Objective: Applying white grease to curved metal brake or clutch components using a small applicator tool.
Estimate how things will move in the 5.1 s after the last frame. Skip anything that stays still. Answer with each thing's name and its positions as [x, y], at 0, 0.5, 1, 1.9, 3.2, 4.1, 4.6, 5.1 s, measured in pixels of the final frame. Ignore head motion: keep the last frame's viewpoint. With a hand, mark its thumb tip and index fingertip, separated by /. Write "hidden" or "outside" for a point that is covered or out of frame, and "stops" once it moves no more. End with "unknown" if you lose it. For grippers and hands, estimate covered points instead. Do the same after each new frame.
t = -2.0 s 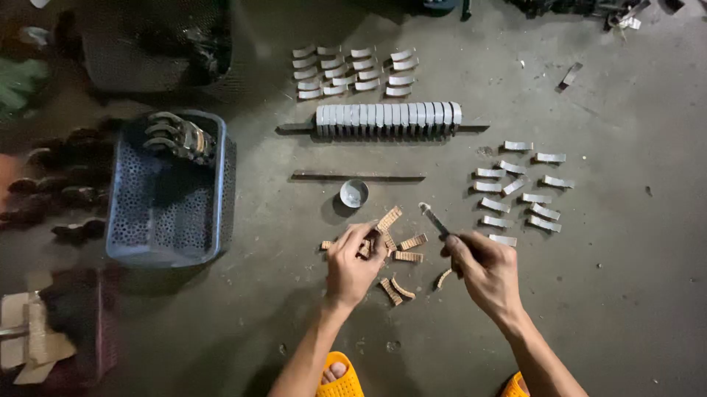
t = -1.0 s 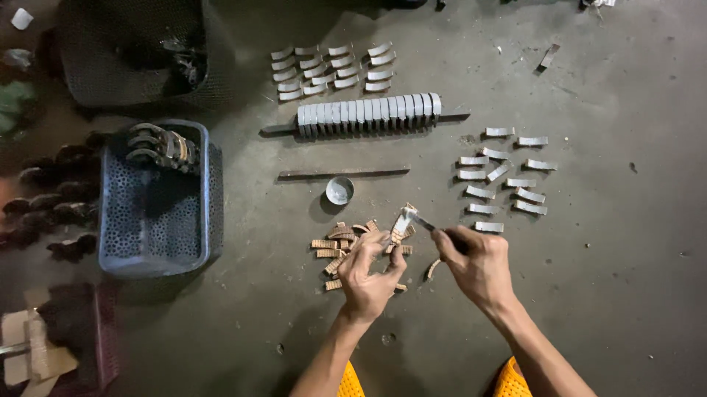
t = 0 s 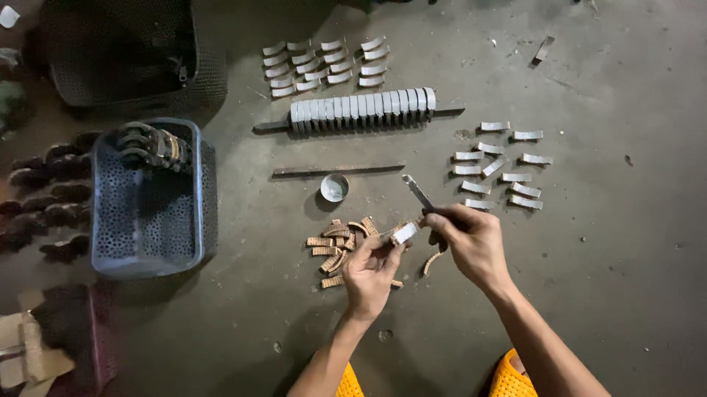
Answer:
flat metal applicator blade: [420, 195] [424, 228] [425, 229] [478, 222] [385, 230] [372, 216] [394, 211] [404, 209]
small round grease tin: [334, 187] [334, 187] [334, 187] [334, 187] [359, 225] [347, 204] [315, 194] [309, 200]
curved brake lining piece: [404, 233] [393, 223] [405, 229] [480, 116] stops
left hand: [398, 247]/[396, 235] [390, 242]/[381, 232] [400, 248]/[386, 248] [457, 121]/[452, 114] [365, 246]/[348, 203] [367, 221]/[330, 190] [356, 220]/[332, 195] [374, 236]/[372, 225]
right hand: [431, 216]/[427, 216] [442, 237]/[437, 242] [438, 239]/[438, 245] [484, 236]/[474, 239] [406, 237]/[395, 224] [388, 224]/[390, 216] [405, 220]/[414, 212] [411, 223]/[418, 208]

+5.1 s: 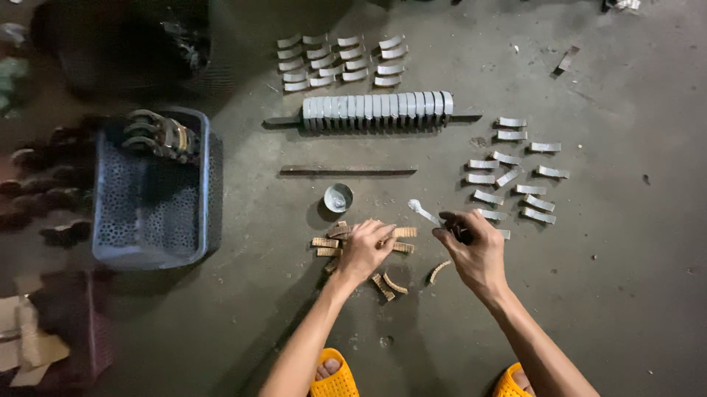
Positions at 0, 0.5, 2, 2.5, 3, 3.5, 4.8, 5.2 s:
flat metal applicator blade: [430, 217] [406, 246] [416, 217] [415, 241] [413, 246] [443, 215] [466, 207] [432, 230]
curved brake lining piece: [402, 233] [392, 239] [409, 265] [398, 238] [396, 241] [389, 229] [571, 162] [571, 162]
curved brake lining piece: [402, 248] [402, 248] [402, 248] [402, 248] [402, 248] [402, 248] [402, 248] [392, 236]
left hand: [393, 240]/[391, 229] [390, 257]/[376, 251] [399, 262]/[398, 234] [392, 257]/[382, 246] [392, 257]/[378, 254] [377, 248]/[367, 239] [376, 260]/[379, 250] [385, 253]/[378, 240]
right hand: [437, 232]/[444, 217] [422, 258]/[416, 267] [426, 244]/[423, 237] [429, 253]/[422, 255] [427, 262]/[428, 256] [457, 230]/[455, 228] [475, 222]/[482, 213] [440, 244]/[445, 235]

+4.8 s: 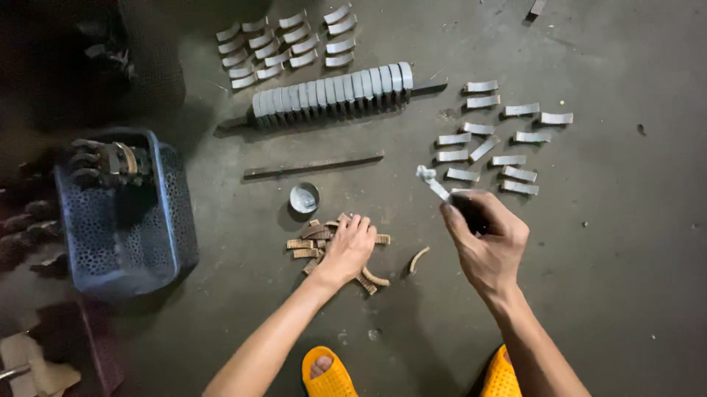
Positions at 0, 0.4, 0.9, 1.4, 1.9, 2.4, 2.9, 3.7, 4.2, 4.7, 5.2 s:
flat metal applicator blade: [440, 191] [406, 218] [394, 240] [406, 235] [395, 224] [401, 203] [398, 235] [473, 188] [456, 197] [418, 210] [410, 221]
curved brake lining piece: [380, 239] [369, 226] [357, 245] [369, 249] [382, 281] [383, 255] [362, 245] [391, 215] [418, 205] stops
curved brake lining piece: [418, 258] [418, 258] [418, 258] [418, 258] [418, 258] [418, 258] [418, 258] [418, 258] [418, 258] [390, 249] [359, 238]
left hand: [367, 248]/[369, 237] [369, 242]/[361, 229] [373, 258]/[355, 251] [380, 263]/[362, 261] [379, 250]/[387, 233] [389, 263]/[382, 253] [372, 254]/[360, 250] [388, 226]/[382, 219] [365, 204]/[363, 200] [425, 262]/[422, 262] [359, 247]/[357, 231]
right hand: [449, 206]/[456, 195] [415, 232]/[420, 222] [408, 251]/[408, 263] [420, 249]/[419, 242] [412, 244]/[406, 230] [413, 226]/[410, 221] [413, 246]/[411, 253] [482, 209]/[478, 204] [469, 216]/[465, 219] [430, 225]/[436, 212] [424, 235]/[430, 225]

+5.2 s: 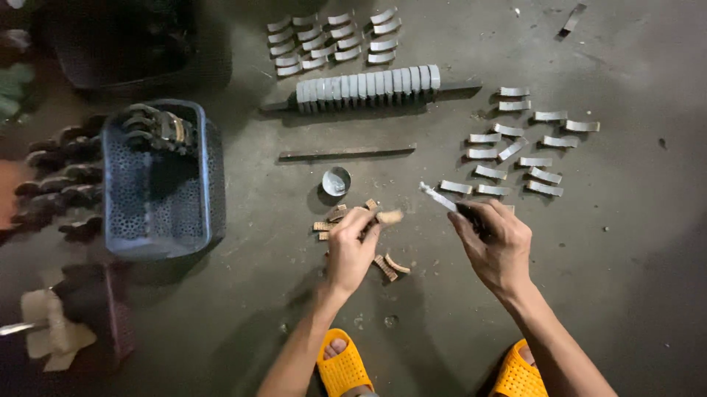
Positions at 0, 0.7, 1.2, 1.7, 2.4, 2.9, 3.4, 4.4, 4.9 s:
flat metal applicator blade: [442, 201] [430, 211] [433, 202] [409, 206] [414, 224] [418, 228] [473, 194] [401, 219] [383, 240]
small round grease tin: [336, 182] [336, 182] [336, 182] [336, 182] [336, 182] [336, 182] [336, 182] [340, 200] [365, 224]
curved brake lining piece: [388, 217] [395, 211] [404, 215] [409, 248] [402, 208] [401, 209] [398, 211] [442, 193] [442, 193]
left hand: [387, 227]/[386, 212] [395, 236]/[380, 231] [400, 238]/[384, 236] [407, 231]/[418, 218] [394, 232]/[384, 219] [395, 233]/[383, 219] [388, 232]/[380, 219] [352, 215]/[318, 182] [377, 244]/[352, 213]
right hand: [455, 215]/[461, 205] [446, 226]/[445, 233] [453, 217]/[450, 214] [425, 225]/[420, 216] [427, 233]/[425, 247] [432, 235]/[433, 238] [481, 209]/[475, 218] [420, 231]/[418, 224] [392, 245]/[392, 245]

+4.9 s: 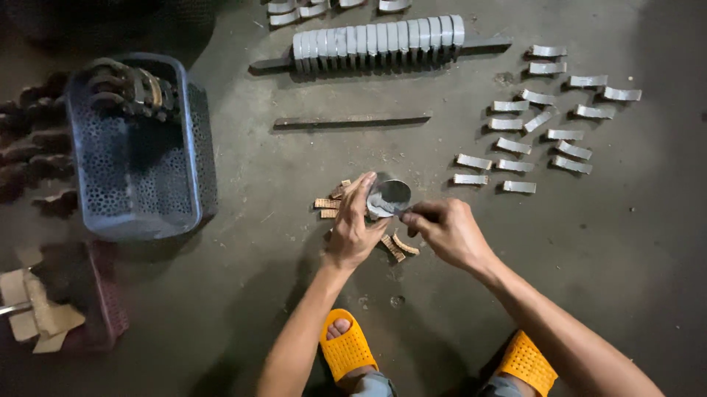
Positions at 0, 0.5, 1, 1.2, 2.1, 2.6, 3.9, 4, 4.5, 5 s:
flat metal applicator blade: [399, 212] [407, 184] [380, 158] [382, 162] [383, 150] [381, 187] [399, 183] [411, 175] [414, 204] [412, 210]
small round grease tin: [389, 198] [385, 167] [355, 148] stops
curved brake lining piece: hidden hidden hidden hidden [347, 173] [369, 171] [400, 226] [404, 216] [391, 197] [392, 195]
left hand: [391, 214]/[368, 182] [402, 185]/[354, 151] [326, 187]/[308, 170] [335, 198]/[329, 186] [340, 185]/[334, 179] [368, 195]/[356, 187] [390, 208]/[404, 195] [389, 215]/[397, 199] [389, 218]/[377, 209] [390, 216]/[375, 215]
right hand: [410, 217]/[409, 217] [418, 197]/[423, 185] [393, 167]/[398, 155] [393, 170]/[397, 153] [395, 162]/[393, 165] [399, 192]/[394, 199] [413, 205]/[411, 199] [418, 200]/[416, 194] [426, 214]/[418, 215] [431, 220]/[429, 217]

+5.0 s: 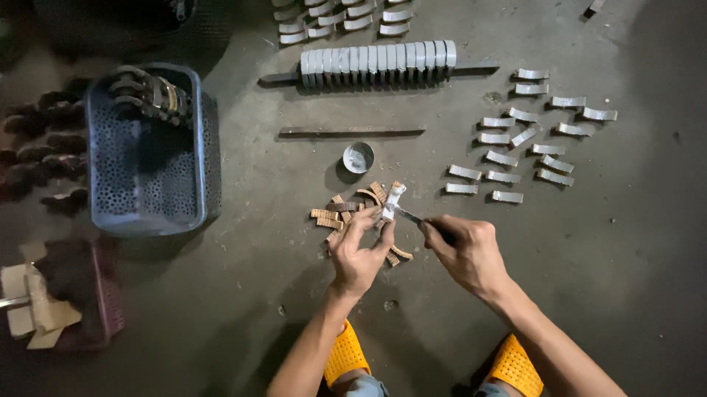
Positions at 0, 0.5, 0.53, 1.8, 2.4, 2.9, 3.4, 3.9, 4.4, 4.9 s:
flat metal applicator blade: [411, 216] [449, 184] [452, 183] [429, 192] [412, 198] [423, 200] [451, 175] [431, 174] [417, 209] [425, 209]
curved brake lining piece: [392, 202] [401, 205] [401, 204] hidden [458, 203] stops
curved brake lining piece: hidden hidden hidden [362, 194] [398, 185] [405, 189] [405, 208] [420, 217] [407, 199] [406, 197]
left hand: [391, 221]/[376, 220] [395, 225]/[386, 212] [395, 224]/[386, 211] [357, 206]/[350, 194] [396, 209]/[382, 206] [405, 213]/[390, 213] [387, 214]/[384, 204] [413, 233]/[401, 207] [405, 220]/[395, 209] [404, 218]/[390, 215]
right hand: [429, 226]/[427, 223] [463, 201]/[464, 193] [468, 199]/[470, 190] [441, 206]/[445, 194] [428, 211]/[422, 217] [437, 215]/[438, 209] [462, 194]/[460, 182] [437, 200]/[434, 193] [433, 220]/[426, 227] [437, 222]/[437, 215]

